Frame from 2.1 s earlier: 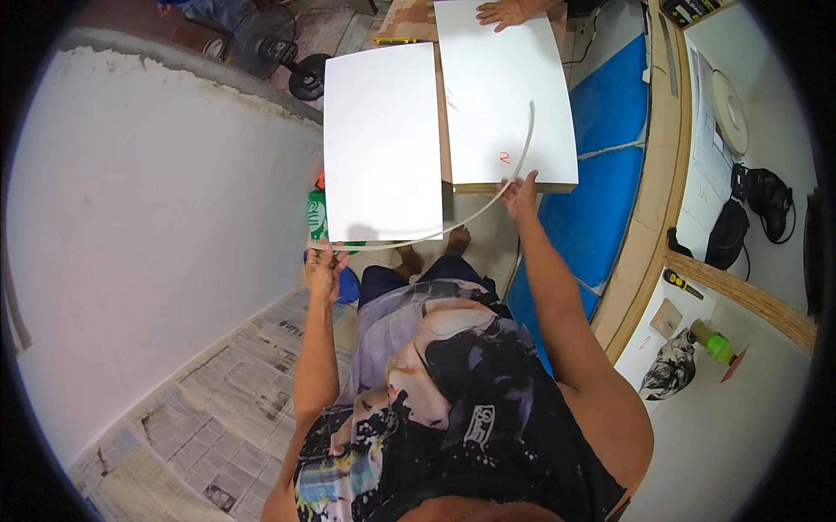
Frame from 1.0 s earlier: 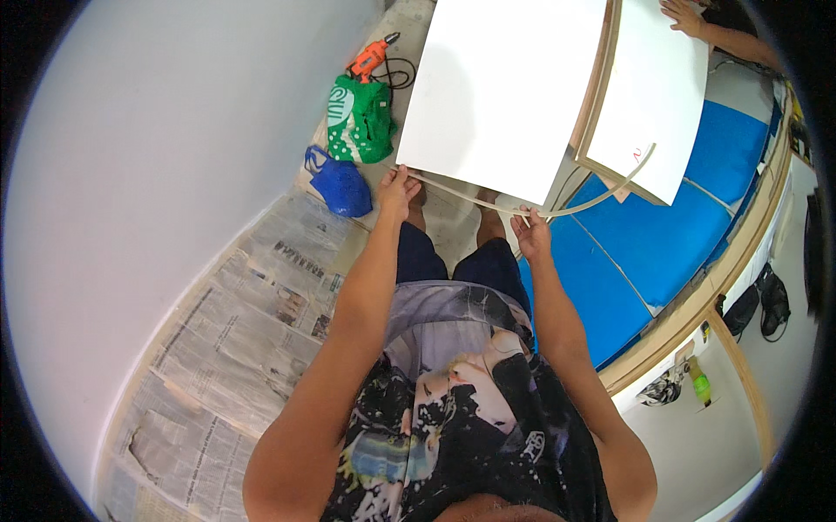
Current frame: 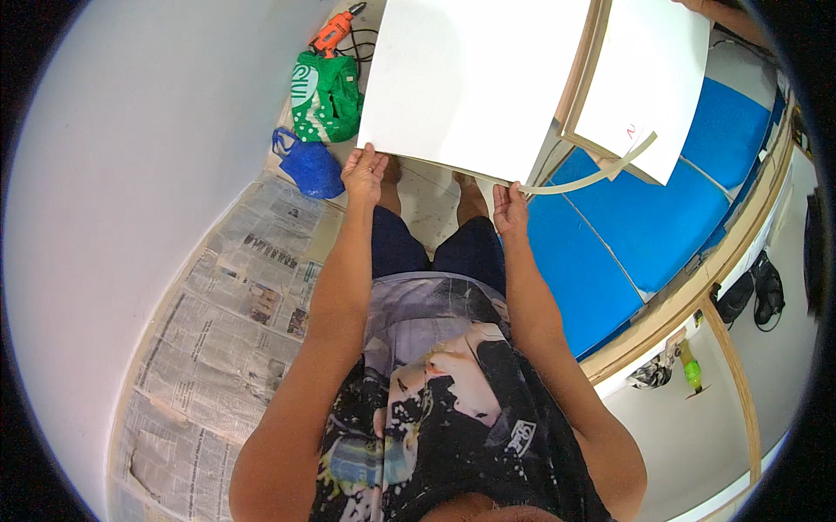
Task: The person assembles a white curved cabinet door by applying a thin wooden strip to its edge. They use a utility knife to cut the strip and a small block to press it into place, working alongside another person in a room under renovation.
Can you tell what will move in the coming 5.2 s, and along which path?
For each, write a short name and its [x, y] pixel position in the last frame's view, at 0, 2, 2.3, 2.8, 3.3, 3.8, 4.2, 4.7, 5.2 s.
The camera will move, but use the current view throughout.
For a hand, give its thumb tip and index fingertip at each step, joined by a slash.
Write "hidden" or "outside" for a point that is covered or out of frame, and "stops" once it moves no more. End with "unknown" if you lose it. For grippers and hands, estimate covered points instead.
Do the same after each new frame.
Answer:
plain white cabinet door panel: [468, 68] [483, 100] [457, 97] [454, 92] [455, 57] [453, 46] [452, 37] [463, 20] [468, 16]
thin edge banding strip: [522, 188] [576, 172] [553, 177] [550, 181] [574, 186] [580, 189] [566, 191] [542, 188] [528, 188]
left hand: [369, 145]/[366, 152] [486, 163]/[481, 172] [451, 161]/[446, 170] [486, 172]/[486, 180] [432, 143]/[415, 140] [341, 121]/[331, 126] [297, 135]/[328, 97] [452, 165]/[459, 145] [299, 129]/[326, 105]
right hand: [517, 182]/[513, 181] [527, 161]/[532, 156] [485, 146]/[493, 147] [486, 144]/[491, 144] [501, 145]/[502, 143] [505, 147]/[513, 148] [501, 150]/[501, 145] [486, 147]/[489, 142] [484, 143]/[488, 144]

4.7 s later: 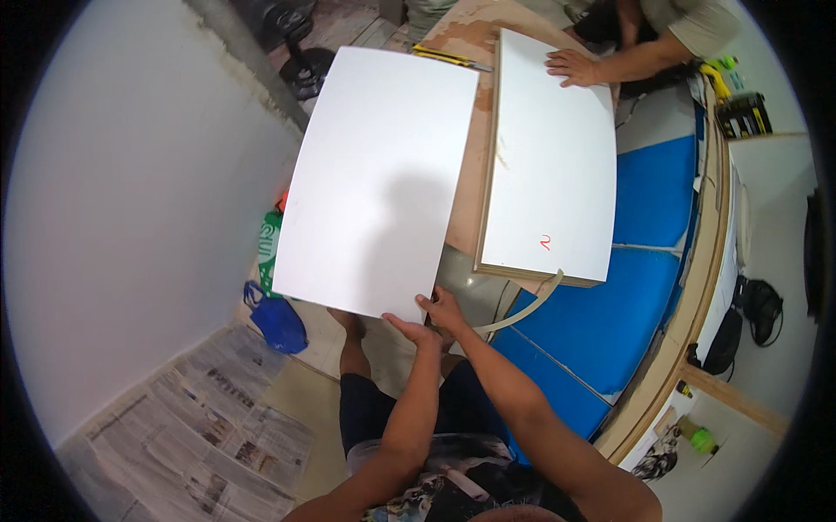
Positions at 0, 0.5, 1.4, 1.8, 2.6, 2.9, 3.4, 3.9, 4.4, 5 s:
plain white cabinet door panel: [375, 180] [378, 178] [371, 184] [392, 151] stops
thin edge banding strip: [486, 329] [471, 332] [468, 324] stops
left hand: [383, 316]/[394, 298] [256, 278]/[281, 261] [269, 265]/[255, 285] [482, 192]/[452, 182] [489, 192]/[454, 175] [495, 128]/[475, 130] [485, 212]/[465, 215] [482, 214]/[466, 215] [479, 217]/[466, 217] [488, 219]/[468, 217]
right hand: [416, 298]/[422, 293] [415, 294]/[423, 296] [588, 245]/[587, 244] [589, 234]/[593, 246] [581, 240]/[584, 252] [586, 237]/[587, 247] [586, 247]/[574, 263] stops

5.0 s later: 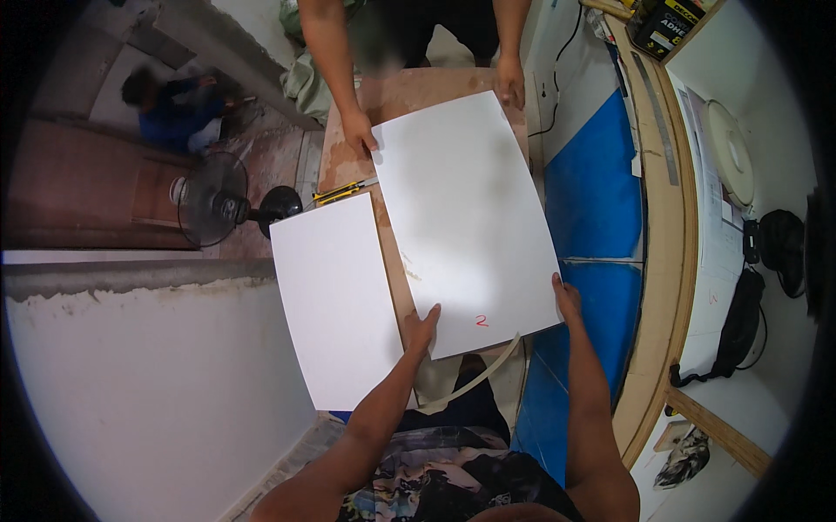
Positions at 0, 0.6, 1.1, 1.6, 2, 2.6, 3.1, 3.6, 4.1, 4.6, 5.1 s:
plain white cabinet door panel: [337, 303] [337, 303] [337, 303] [337, 303] [337, 303] [342, 306] [350, 307] [351, 305] [352, 306] [351, 302] [363, 269]
stack of white panels marked 2: [466, 224] [467, 225] [471, 168] [477, 131] [479, 140] [468, 172] stops
yellow and black utility knife: [342, 192] [342, 192] [342, 192] [342, 192] [342, 192] [342, 192] [343, 188] [458, 138] [480, 166] stops
left hand: [437, 309]/[426, 308] [434, 303]/[424, 306] [426, 228]/[411, 238] [426, 163]/[413, 181] [412, 191]/[393, 192] [301, 348]/[305, 355] [300, 349]/[304, 354] [301, 349]/[307, 354] [299, 345]/[307, 346] [303, 337]/[308, 349] [313, 311]/[311, 313]
right hand: [555, 274]/[559, 292] [549, 279]/[566, 285] [549, 214]/[559, 224] [548, 159]/[556, 178] [562, 165]/[588, 172] [396, 325]/[406, 311] [350, 188]/[351, 177] [464, 146]/[472, 145] [416, 348]/[427, 336] [407, 350]/[421, 343] [429, 300]/[447, 291]

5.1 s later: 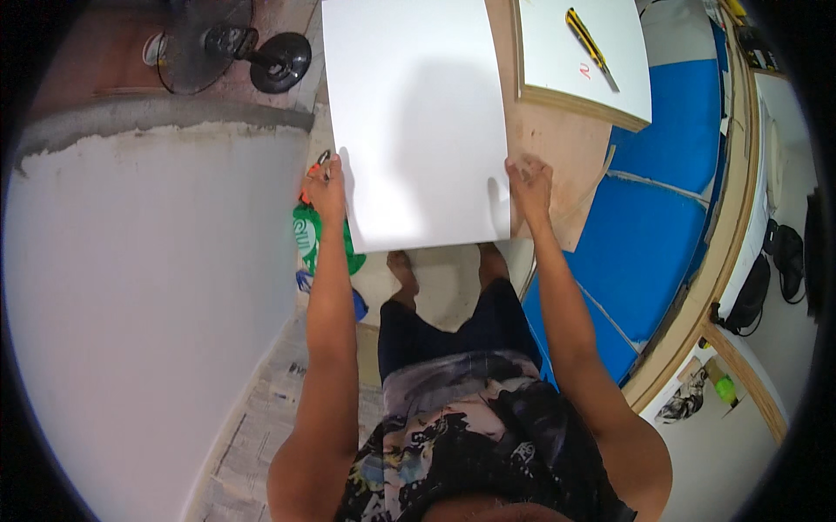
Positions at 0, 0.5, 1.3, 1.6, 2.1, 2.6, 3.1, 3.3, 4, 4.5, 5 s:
plain white cabinet door panel: [418, 117] [425, 130] [419, 142] [415, 125] stops
small wooden block: [688, 371] [688, 371] [688, 371] [688, 371] [688, 371] [688, 371] [688, 371] [688, 371] [687, 370] [606, 361] [405, 291]
left hand: [337, 164]/[330, 169] [366, 239]/[370, 240] [357, 240]/[358, 239] [387, 244]/[394, 240] [368, 235]/[364, 230] [303, 264]/[321, 236] [392, 262]/[407, 231] [356, 242]/[373, 217] [431, 296]/[424, 307] [571, 360]/[560, 324] [406, 287]/[393, 282]
right hand: [508, 168]/[524, 165] [493, 222]/[489, 225] [408, 190]/[415, 166] [402, 176]/[402, 138] [410, 179]/[415, 134] [390, 194]/[391, 148] [381, 185]/[389, 139] [389, 184]/[397, 145] [676, 368]/[697, 378] [589, 377]/[632, 353] [417, 282]/[384, 235]

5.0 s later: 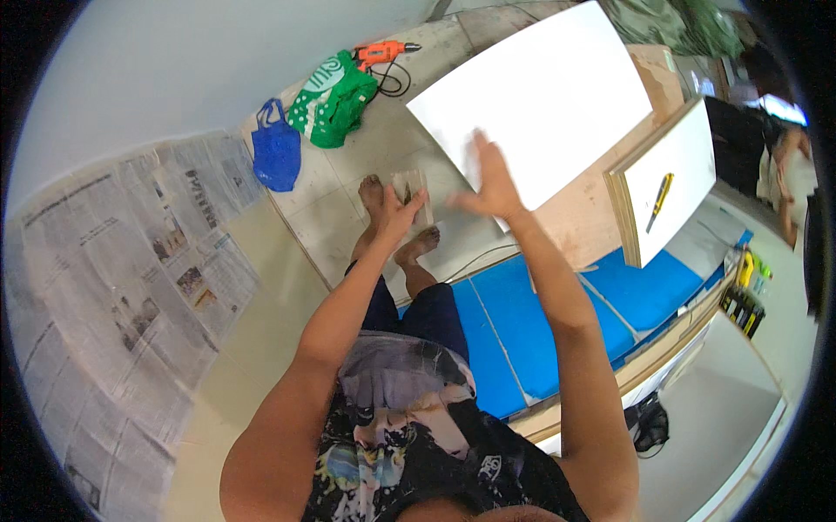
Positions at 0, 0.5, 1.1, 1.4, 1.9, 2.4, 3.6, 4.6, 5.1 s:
small wooden block: [410, 196] [432, 155] [388, 111] [427, 160] [510, 255] [494, 235] [425, 139] [508, 267] [515, 195]
left hand: [427, 192]/[403, 179] [450, 161]/[415, 151] [407, 114]/[366, 110] [443, 166]/[404, 155] [506, 255]/[498, 247] [484, 218]/[484, 225] [410, 127]/[415, 135] [505, 248]/[496, 250] [532, 191]/[518, 179]
right hand: [451, 197]/[475, 137] [514, 128]/[551, 106] [509, 137]/[547, 109] [505, 133]/[546, 108] [505, 131]/[547, 105] [511, 128]/[549, 105] [515, 134]/[552, 108] [507, 132]/[547, 107] [538, 242]/[530, 243]

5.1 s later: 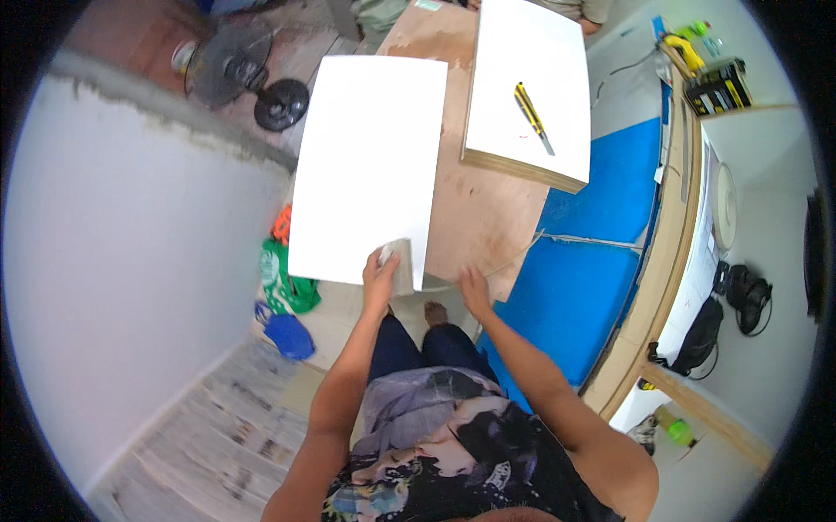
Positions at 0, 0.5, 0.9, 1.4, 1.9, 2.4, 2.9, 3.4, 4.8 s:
plain white cabinet door panel: [368, 167] [368, 167] [368, 167] [368, 167] [368, 167] [367, 173] [359, 183] [405, 76] [551, 173]
yellow and black utility knife: [532, 116] [532, 116] [532, 116] [530, 127] [286, 166] [291, 166] [261, 160] [277, 146] hidden
small wooden block: [397, 265] [469, 99] [439, 54] [449, 46] stops
left hand: [397, 256]/[392, 251] [479, 92]/[450, 83] [444, 45]/[412, 45] [526, 141]/[539, 132] [297, 164]/[288, 165] [297, 170]/[288, 171] [277, 168]/[273, 172] [283, 127]/[283, 120] [459, 287]/[445, 277]
right hand: [461, 271]/[462, 274] [446, 414]/[443, 424] [426, 403]/[421, 409] [416, 410]/[412, 410] [438, 227]/[449, 220] [415, 194]/[439, 200] [445, 188]/[441, 209] [543, 179]/[536, 172] [565, 266]/[612, 201]

